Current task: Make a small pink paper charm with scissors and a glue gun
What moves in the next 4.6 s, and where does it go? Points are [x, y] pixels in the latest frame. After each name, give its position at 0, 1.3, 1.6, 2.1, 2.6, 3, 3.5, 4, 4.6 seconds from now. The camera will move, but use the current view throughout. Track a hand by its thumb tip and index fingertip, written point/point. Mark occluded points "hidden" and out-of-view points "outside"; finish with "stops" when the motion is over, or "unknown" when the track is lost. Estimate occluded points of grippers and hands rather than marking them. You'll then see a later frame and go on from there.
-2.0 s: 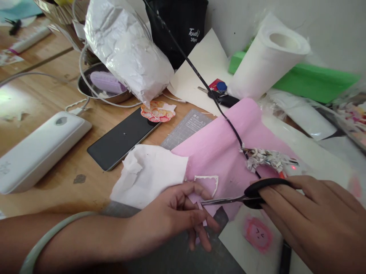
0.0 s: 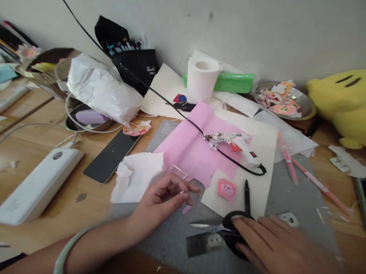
white hot glue gun: [232, 143] [232, 143] [232, 143] [232, 143] [232, 143] [263, 127] [284, 134] [265, 169] [259, 175]
pink paper charm with a drawn face: [226, 190] [225, 190] [227, 191] [220, 195] stops
tiny pink paper strip: [184, 195] [252, 199] [249, 199] [245, 216] hidden hidden hidden hidden hidden
left hand: [192, 195]/[185, 195] [228, 189]/[232, 182] [225, 192]/[232, 193] [242, 216]/[245, 214] [237, 253]/[233, 248] [228, 229]/[226, 225] [222, 213]/[225, 214] [211, 214]/[214, 221] [211, 211]/[214, 219]
right hand: [259, 234]/[235, 224] [253, 203]/[248, 211] [250, 202]/[245, 208] [260, 223]/[247, 228] [243, 151]/[250, 156] [263, 138]/[255, 154] [275, 147]/[280, 143] [259, 169]/[264, 163] [258, 169]/[257, 166]

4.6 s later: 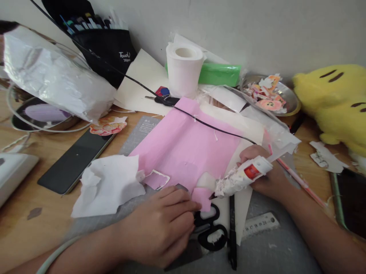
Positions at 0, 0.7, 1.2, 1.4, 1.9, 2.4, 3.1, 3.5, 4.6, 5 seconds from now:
white hot glue gun: [242, 176] [235, 154] [211, 140] [215, 140] stops
tiny pink paper strip: hidden hidden hidden [203, 227] [203, 225] [213, 206] [211, 201] [212, 200] [212, 199] hidden
left hand: [187, 222]/[190, 230] [189, 224]/[192, 231] [198, 228]/[200, 228] [200, 228]/[198, 225] [200, 224]/[199, 226] [195, 216]/[205, 211] [196, 219]/[207, 201] [198, 219]/[206, 202] [198, 219]/[205, 203] [194, 220]/[201, 213]
right hand: [241, 170]/[240, 166] [244, 159]/[243, 146] [216, 152]/[219, 133] [209, 202]/[206, 185] [209, 227]/[210, 235] [215, 202]/[215, 213] [214, 198]/[212, 207] [214, 197]/[212, 206] [216, 198]/[218, 208] [232, 169]/[234, 173]

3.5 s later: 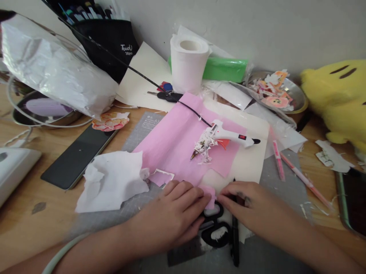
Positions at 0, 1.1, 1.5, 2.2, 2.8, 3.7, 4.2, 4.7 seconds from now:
white hot glue gun: [220, 137] [220, 137] [220, 137] [229, 132] [224, 157] [225, 147] [223, 134] [222, 135]
left hand: [202, 217]/[210, 200] [202, 217]/[209, 201] [199, 217]/[205, 211] outside/[187, 268] outside [190, 272]/[196, 260] [168, 210]/[167, 207] [169, 210]/[167, 216]
right hand: [219, 195]/[216, 204] [221, 196]/[222, 206] [238, 167]/[239, 172] [242, 141]/[245, 133] [236, 162]/[235, 147] [236, 154]/[240, 136] [228, 146]/[236, 129] [232, 149]/[237, 129]

